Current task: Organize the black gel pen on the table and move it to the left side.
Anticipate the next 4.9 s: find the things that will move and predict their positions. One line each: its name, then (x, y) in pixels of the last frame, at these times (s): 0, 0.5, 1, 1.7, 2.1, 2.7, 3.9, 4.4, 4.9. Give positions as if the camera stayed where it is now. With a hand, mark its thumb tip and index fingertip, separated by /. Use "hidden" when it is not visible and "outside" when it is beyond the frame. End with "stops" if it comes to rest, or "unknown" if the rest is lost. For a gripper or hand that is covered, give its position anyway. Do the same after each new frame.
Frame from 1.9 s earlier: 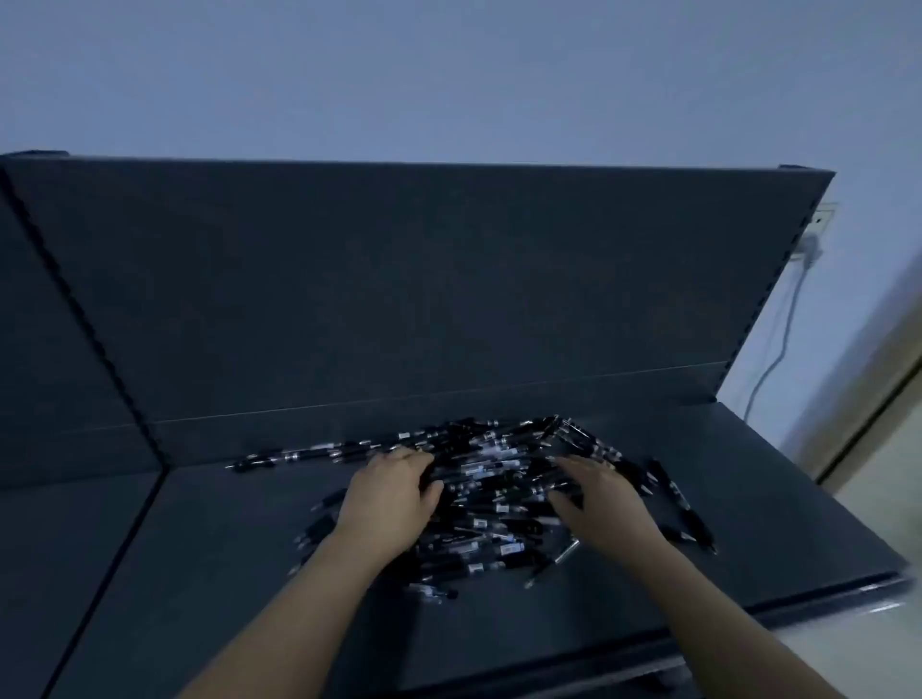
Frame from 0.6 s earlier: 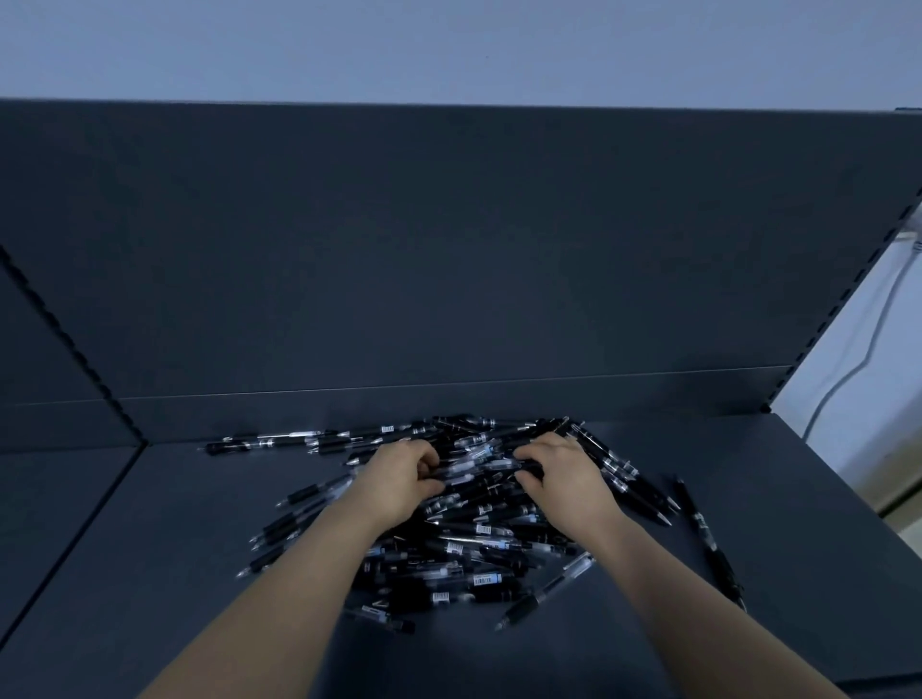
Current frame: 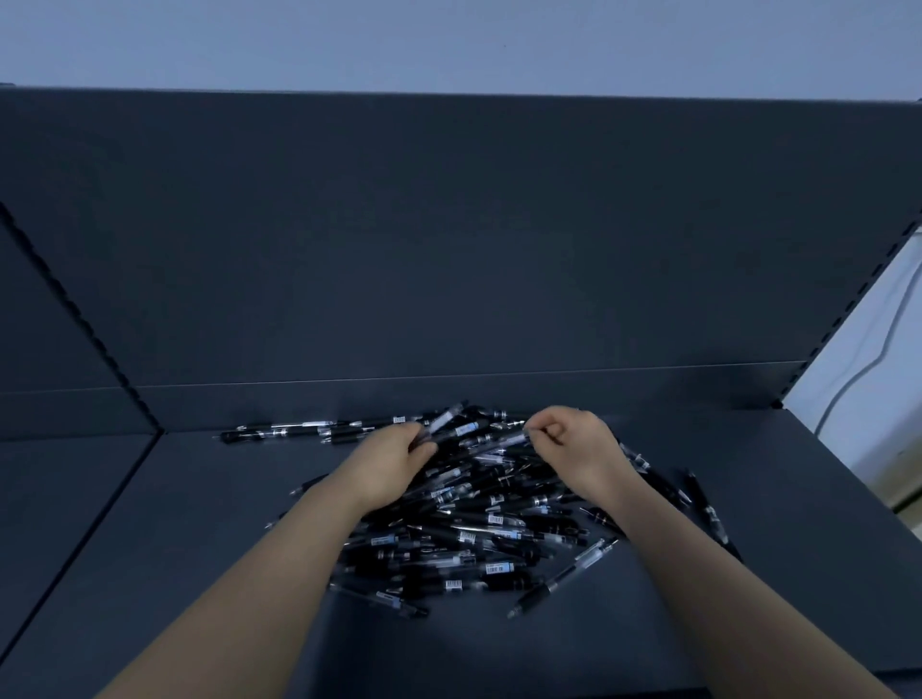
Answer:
bunch of black gel pens: (436, 428) (421, 440) (379, 443) (321, 506) (302, 523) (98, 532) outside outside outside
small bunch of black gel pens: (516, 437) (554, 390) (472, 457) (459, 464) (432, 492) (311, 537) outside outside outside
left hand: (435, 444)/(425, 454) (427, 456)/(405, 477) (383, 454)/(385, 470) (345, 527)/(318, 539) (324, 566)/(300, 556) (182, 523)/(184, 531) outside outside outside
right hand: (533, 430)/(527, 434) (577, 376)/(567, 377) (484, 465)/(501, 474) (454, 477)/(460, 490) (422, 509)/(426, 525) (296, 542)/(289, 537) outside outside outside

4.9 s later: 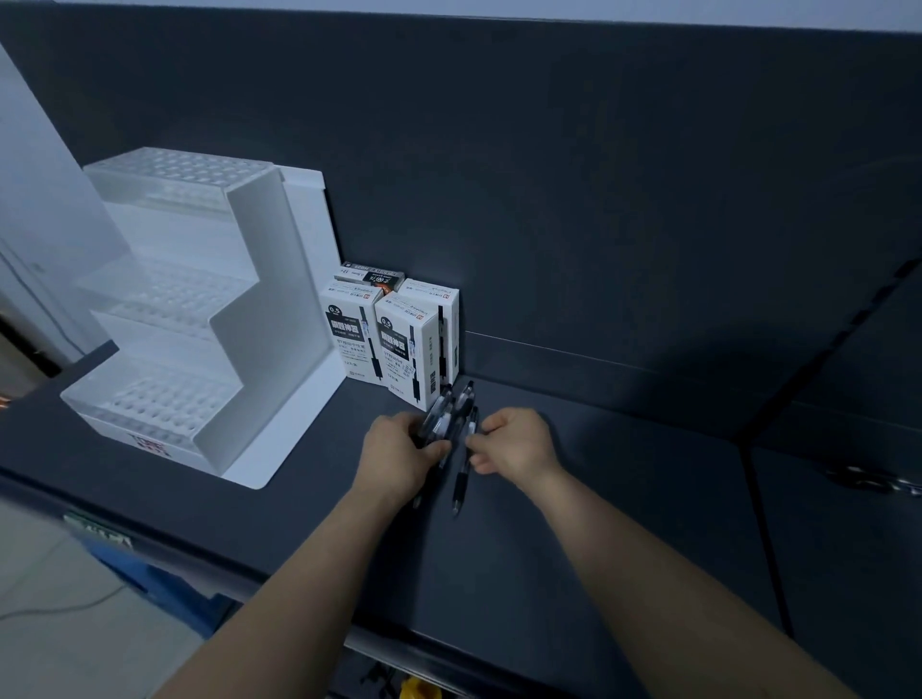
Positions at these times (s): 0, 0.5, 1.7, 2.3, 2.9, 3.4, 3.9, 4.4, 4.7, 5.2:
bunch of black gel pens: (436, 428) (454, 406) hidden hidden (421, 413) stops
left hand: (448, 443)/(435, 432) (488, 456)/(473, 443) outside outside outside outside outside outside outside outside
right hand: (471, 442)/(482, 432) (546, 442)/(552, 432) outside outside outside outside outside outside outside outside

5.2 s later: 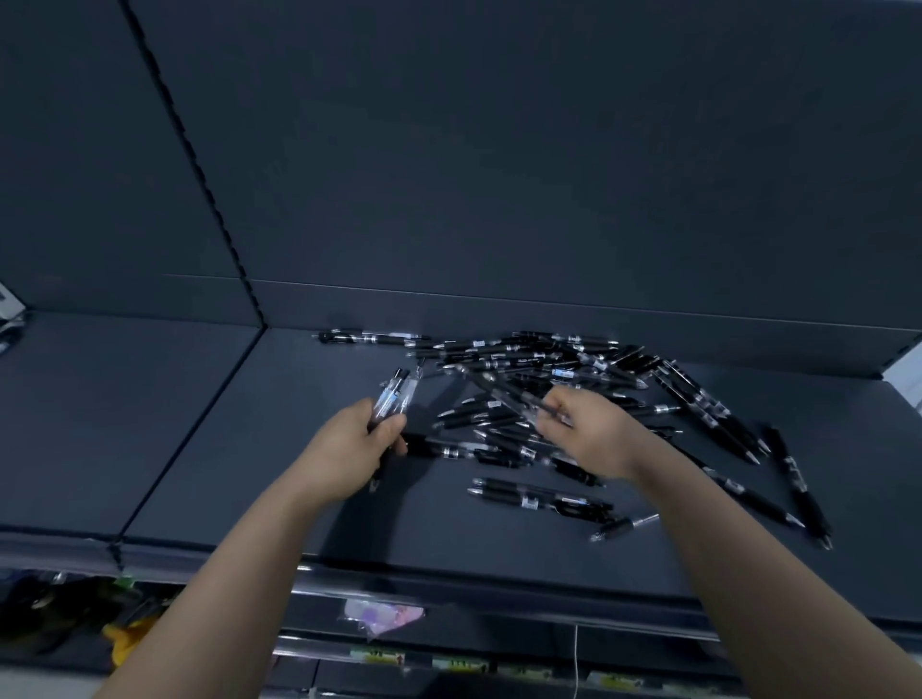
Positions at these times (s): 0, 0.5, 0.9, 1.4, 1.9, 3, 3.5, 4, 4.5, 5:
bunch of black gel pens: (389, 409) (319, 392) (180, 385) (25, 389) (24, 369) (73, 342) (25, 355) (25, 355) hidden hidden
small bunch of black gel pens: (521, 399) (391, 390) (185, 387) outside outside hidden hidden hidden hidden hidden
left hand: (399, 412)/(395, 435) (298, 406)/(301, 418) (84, 414)/(86, 426) outside outside outside (28, 363)/(55, 324) (298, 428)/(316, 391) (442, 427)/(452, 402) (537, 431)/(540, 407)
right hand: (533, 417)/(542, 427) (399, 434)/(391, 401) (201, 407)/(197, 401) outside/(17, 381) (36, 341)/(10, 350) outside/(14, 309) (97, 375)/(152, 342) (376, 449)/(415, 413) (538, 462)/(562, 433) (678, 495)/(653, 483)

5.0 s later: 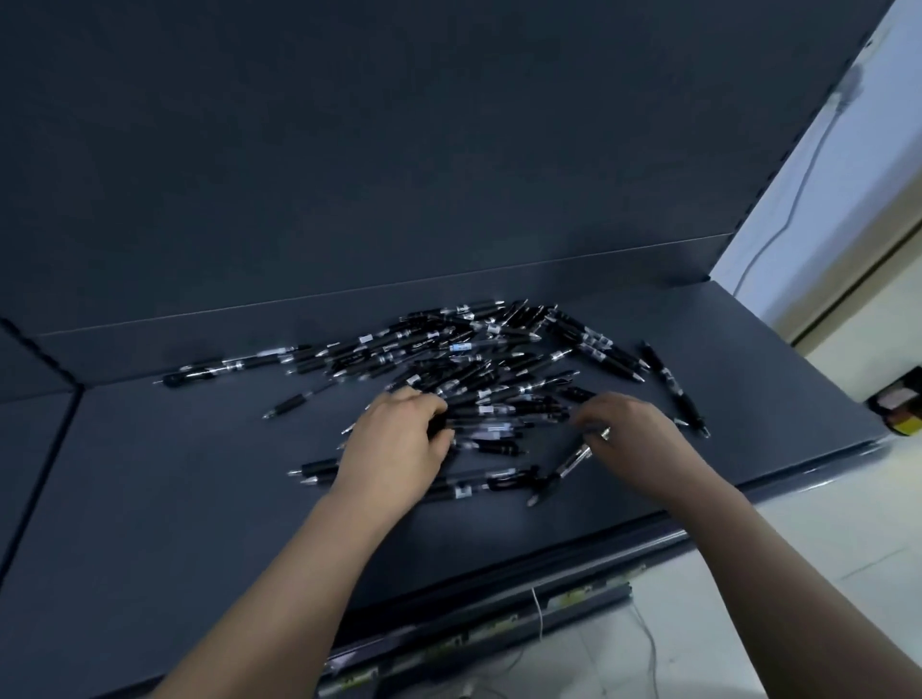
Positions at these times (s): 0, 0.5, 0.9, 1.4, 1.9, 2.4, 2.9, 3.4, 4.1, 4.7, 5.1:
bunch of black gel pens: (568, 466) (579, 465) (563, 431) (488, 491) (584, 391) (485, 427) (502, 395) (527, 363) (575, 370) (597, 376) (543, 378)
black gel pen with blue label: hidden hidden hidden hidden hidden hidden hidden (535, 447) (530, 472) (535, 390) (461, 329)
left hand: (453, 419)/(449, 392) (474, 484)/(467, 464) (439, 467)/(447, 461) (359, 462)/(367, 450) (437, 477)/(438, 441) (440, 495)/(426, 446) (402, 437)/(383, 403) (410, 410)/(405, 403) (528, 445)/(519, 418) (527, 402)/(523, 399) (446, 360)/(460, 349)
right hand: (592, 435)/(568, 430) (599, 452)/(577, 453) (556, 432)/(557, 448) (496, 498)/(502, 495) (582, 413)/(591, 418) (488, 443)/(503, 426) (516, 426)/(538, 424) (525, 386)/(540, 403) (570, 398)/(577, 404) (582, 403)/(588, 408) (543, 405)/(551, 411)

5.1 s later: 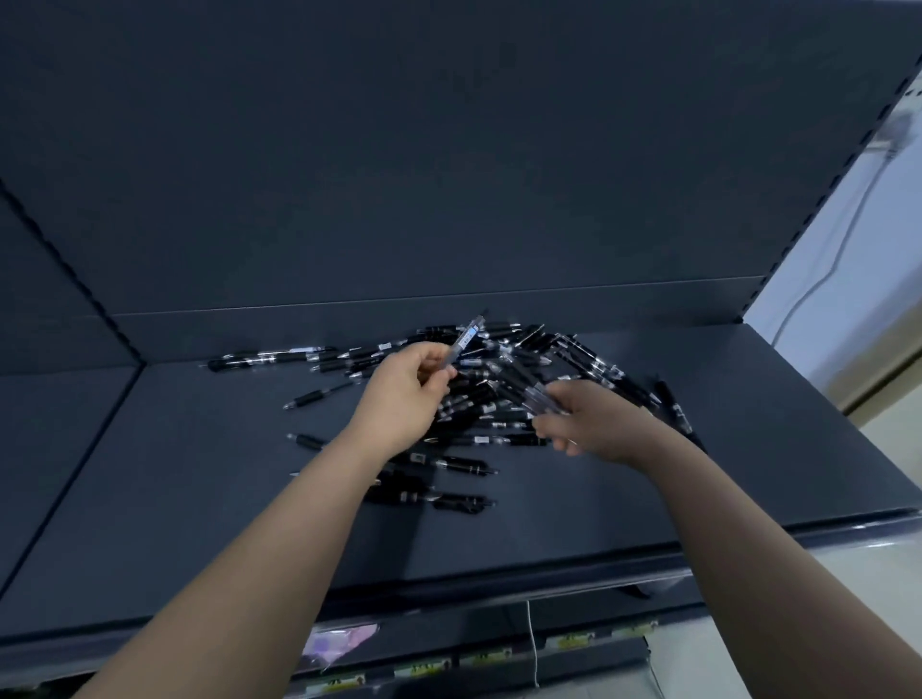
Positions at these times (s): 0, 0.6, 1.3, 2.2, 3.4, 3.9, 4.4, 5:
bunch of black gel pens: (527, 391) (343, 426) (99, 429) outside outside outside outside hidden
black gel pen with blue label: (464, 342) (288, 374) outside outside hidden hidden hidden hidden
left hand: (444, 368)/(458, 359) (271, 385)/(289, 414) outside outside outside outside (33, 428)/(55, 371) (328, 474)/(339, 419)
right hand: (535, 422)/(543, 429) (349, 434)/(333, 424) (26, 456)/(47, 382) outside outside outside (133, 430)/(174, 397) (436, 488)/(458, 431)

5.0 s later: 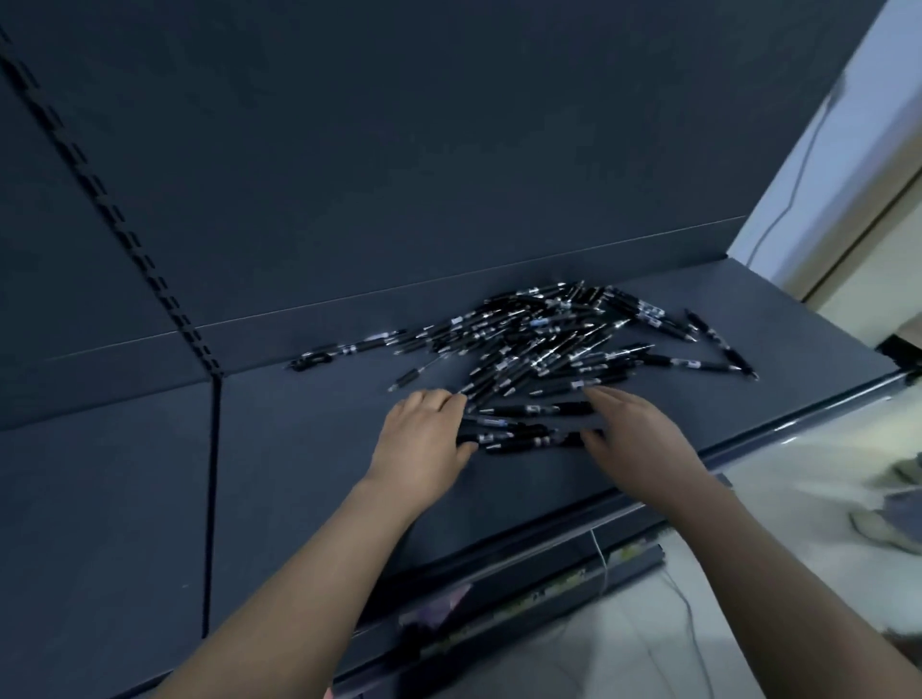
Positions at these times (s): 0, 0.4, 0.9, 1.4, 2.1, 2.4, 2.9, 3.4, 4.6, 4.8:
bunch of black gel pens: hidden (488, 424) (501, 389) (536, 352) (512, 348) (505, 347) (556, 338) (464, 366) outside outside
bunch of black gel pens: (530, 435) (536, 429) (594, 400) (605, 393) (606, 363) (594, 368) (611, 383) (575, 367) (62, 474) (82, 479)
left hand: (479, 433)/(466, 385) (464, 436)/(464, 424) (503, 399)/(482, 413) (545, 374)/(524, 371) (513, 376)/(505, 381) (520, 366)/(500, 375) (551, 360)/(535, 363) (473, 384)/(459, 400) outside outside
right hand: (581, 424)/(579, 375) (552, 436)/(542, 392) (614, 398)/(597, 379) (628, 391)/(607, 381) (613, 348)/(613, 347) (602, 376)/(601, 367) (636, 373)/(606, 368) (597, 356)/(580, 357) (100, 488)/(98, 469) (59, 476)/(89, 442)

